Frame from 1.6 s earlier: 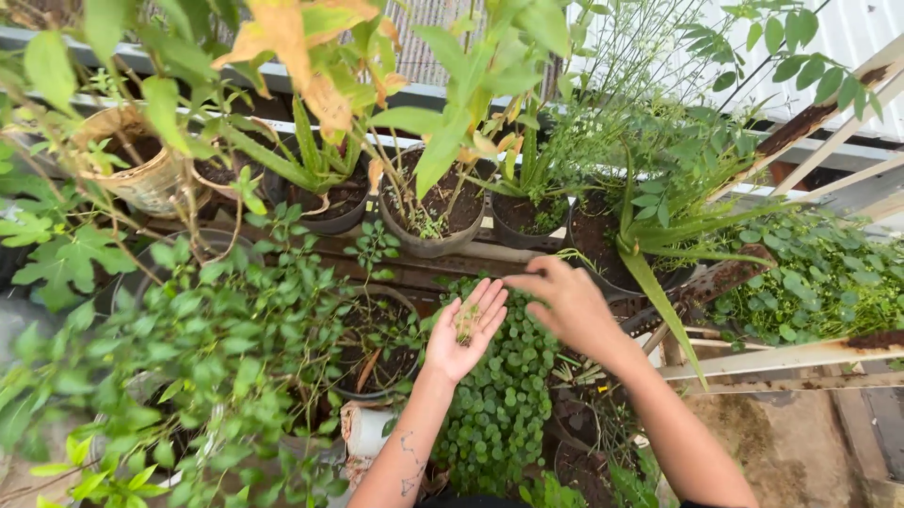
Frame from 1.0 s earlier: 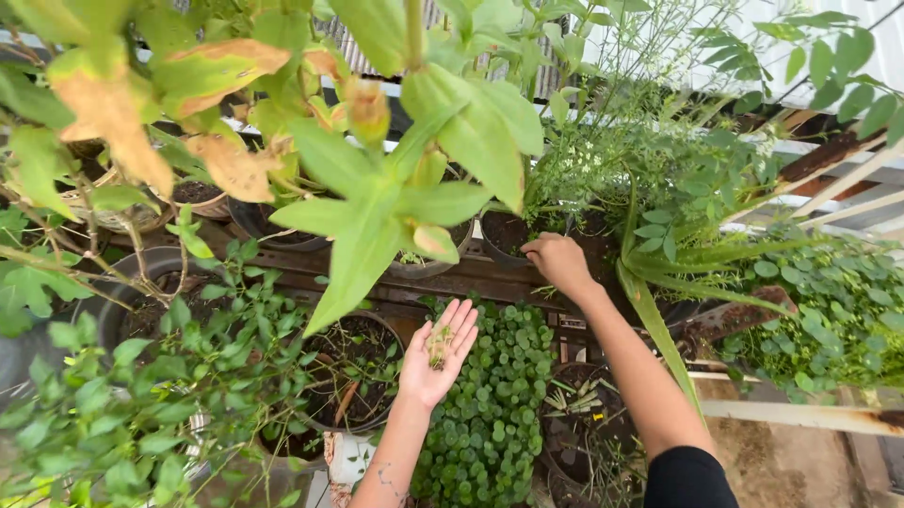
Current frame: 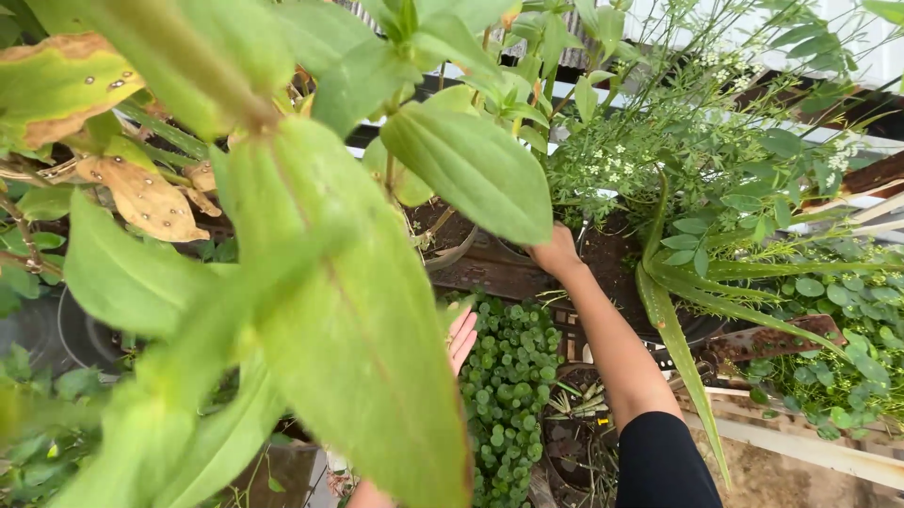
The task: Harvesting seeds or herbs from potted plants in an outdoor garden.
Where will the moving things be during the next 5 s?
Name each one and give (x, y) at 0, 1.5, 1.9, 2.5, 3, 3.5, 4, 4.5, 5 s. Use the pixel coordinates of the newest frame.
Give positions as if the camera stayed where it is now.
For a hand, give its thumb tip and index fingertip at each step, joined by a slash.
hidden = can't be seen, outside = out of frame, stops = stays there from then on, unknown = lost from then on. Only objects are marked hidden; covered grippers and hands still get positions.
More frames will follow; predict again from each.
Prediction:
small bunch of green sprouts: hidden hidden hidden (431, 356) (433, 348) (433, 354) (429, 378) (429, 400) (421, 434)
left hand: (413, 320)/(449, 298) (409, 336)/(440, 307) (411, 331)/(448, 312) (424, 343)/(432, 342) (426, 323)/(454, 301) (427, 328)/(457, 304) (425, 350)/(460, 326) (424, 370)/(461, 351) (423, 393)/(462, 383)
right hand: (529, 242)/(525, 236) (532, 237)/(521, 231) (532, 235)/(523, 232) (546, 243)/(543, 249) (538, 243)/(538, 243) (518, 277)/(524, 272) (483, 382)/(490, 374) (447, 466)/(450, 455) (420, 494)/(419, 477)

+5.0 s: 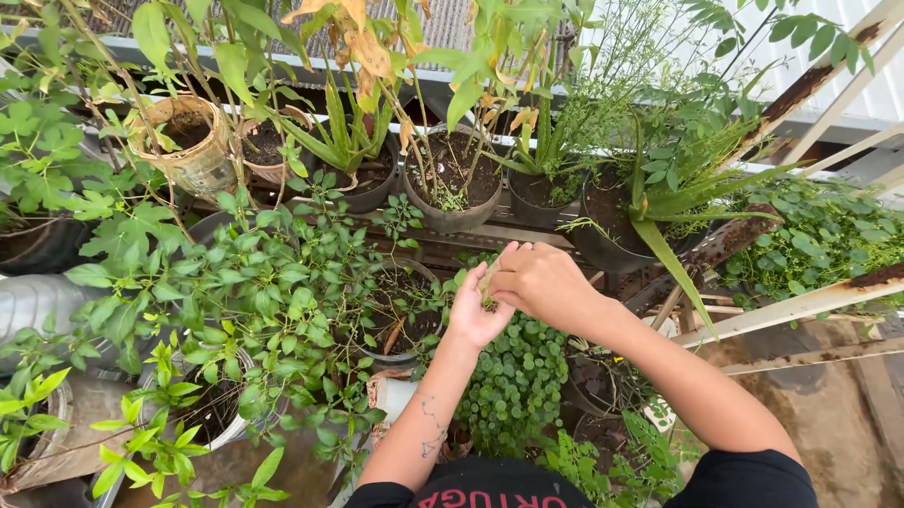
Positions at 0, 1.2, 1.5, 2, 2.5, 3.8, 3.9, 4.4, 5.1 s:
small bunch of green sprouts: (487, 292) (491, 297) (489, 296) (489, 295) (490, 293) (491, 289) (491, 289) (492, 284) (495, 268)
right hand: (498, 303)/(496, 292) (504, 296)/(503, 294) (500, 295)/(505, 288) (506, 303)/(499, 297) (510, 297)/(500, 294) (500, 291)/(509, 282) (499, 291)/(510, 281) (528, 261)/(539, 252) (573, 208)/(574, 206)

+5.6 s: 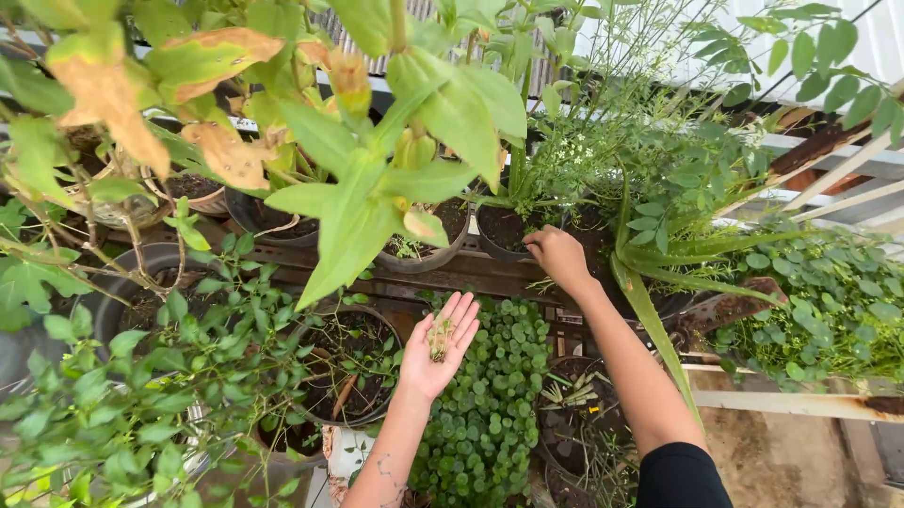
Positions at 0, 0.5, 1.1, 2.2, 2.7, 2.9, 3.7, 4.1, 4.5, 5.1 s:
small bunch of green sprouts: (438, 339) (437, 338) (439, 345) hidden (431, 350) (431, 345) (429, 351) (439, 357) (442, 369) (434, 380)
left hand: (433, 314)/(458, 292) (428, 313)/(444, 302) (419, 314)/(453, 298) (412, 312)/(444, 296) (426, 322)/(443, 308) (425, 321)/(449, 299) (423, 326)/(449, 302) (434, 330)/(462, 307) (437, 337)/(468, 319) (432, 352)/(468, 331)
right hand: (530, 246)/(527, 240) (514, 249)/(507, 245) (509, 257)/(501, 249) (512, 249)/(512, 254) (515, 247)/(516, 247) (517, 246)/(518, 246) (517, 259)/(520, 259) (502, 305)/(509, 301) (467, 376)/(473, 369) (437, 433)/(437, 425)

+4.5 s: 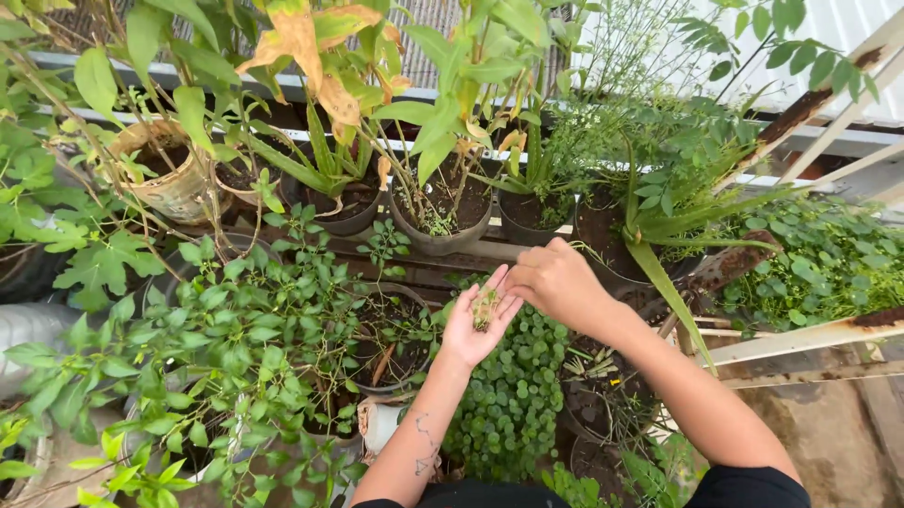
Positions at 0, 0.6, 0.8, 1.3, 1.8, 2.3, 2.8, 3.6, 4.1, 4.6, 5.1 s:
right hand: (512, 293)/(517, 287) (489, 343)/(488, 337) (488, 347)/(487, 339) (491, 342)/(490, 334) (490, 342)/(489, 334) (493, 341)/(491, 330) (494, 339)/(491, 327) (494, 332)/(496, 324) (496, 330)/(496, 319) (498, 329)/(495, 318) (511, 314)/(511, 306)

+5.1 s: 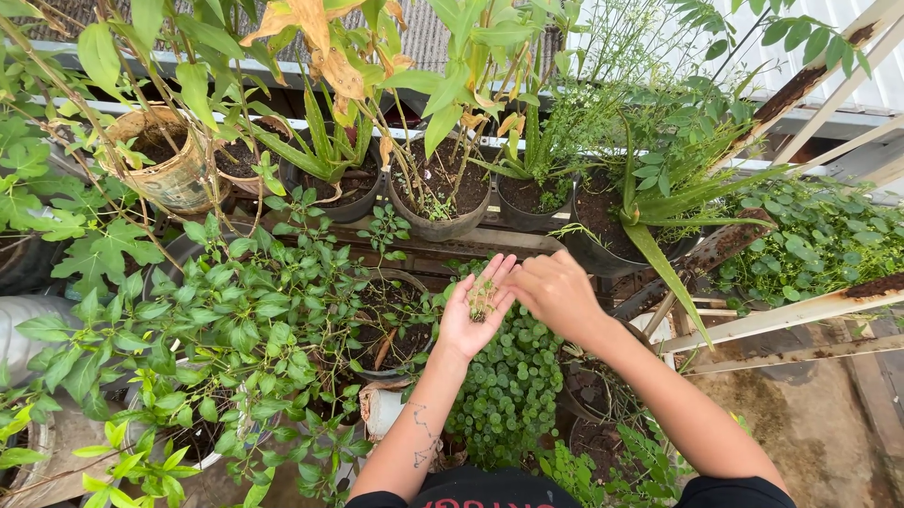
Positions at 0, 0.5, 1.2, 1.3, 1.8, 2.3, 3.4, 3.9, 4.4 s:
small bunch of green sprouts: (480, 301) (473, 293) (476, 259) stops
left hand: (473, 274)/(501, 252) (467, 270)/(492, 248) (471, 239)/(490, 218) (471, 236)/(490, 216) (475, 235)/(492, 216) (472, 241)/(489, 222) stops
right hand: (511, 294)/(511, 285) (564, 217)/(564, 213) (546, 189)/(545, 189) (542, 190)/(540, 190) (535, 204)/(531, 201) stops

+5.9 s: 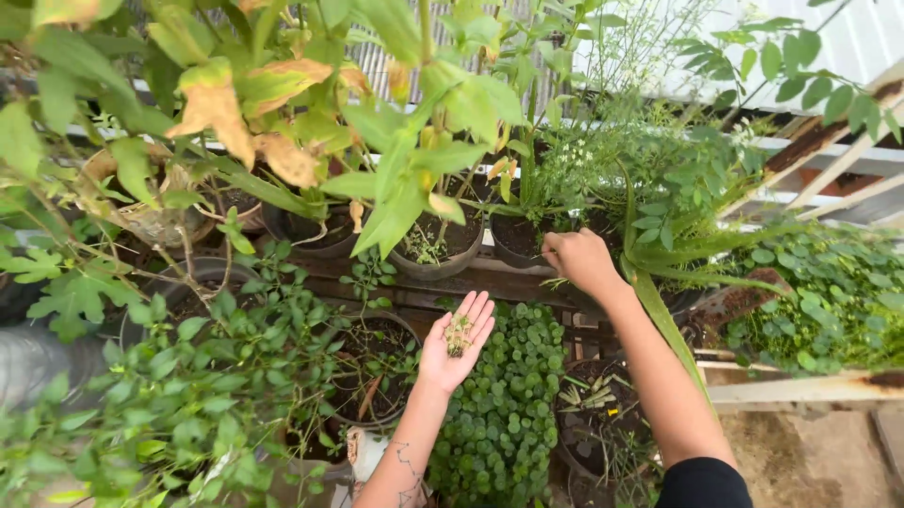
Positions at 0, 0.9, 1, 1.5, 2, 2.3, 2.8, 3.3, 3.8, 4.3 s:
small bunch of green sprouts: (456, 334) (461, 359) (461, 362) (454, 379) (452, 380) (449, 383) (449, 383) (452, 380) (449, 362) (455, 332)
left hand: (451, 313)/(474, 291) (457, 333)/(486, 314) (458, 336)/(486, 318) (454, 349)/(487, 330) (453, 353)/(487, 334) (451, 353)/(485, 334) (449, 352)/(483, 332) (449, 351)/(480, 330) (446, 337)/(473, 315) (451, 309)/(474, 287)
right hand: (549, 252)/(553, 253) (492, 365)/(503, 358) (486, 375)/(496, 367) (464, 408)/(472, 399) (468, 413)/(458, 406) (467, 414)/(448, 402) (467, 409)/(453, 399) (470, 399)/(465, 389) (565, 305)/(565, 295) (591, 240)/(591, 230)

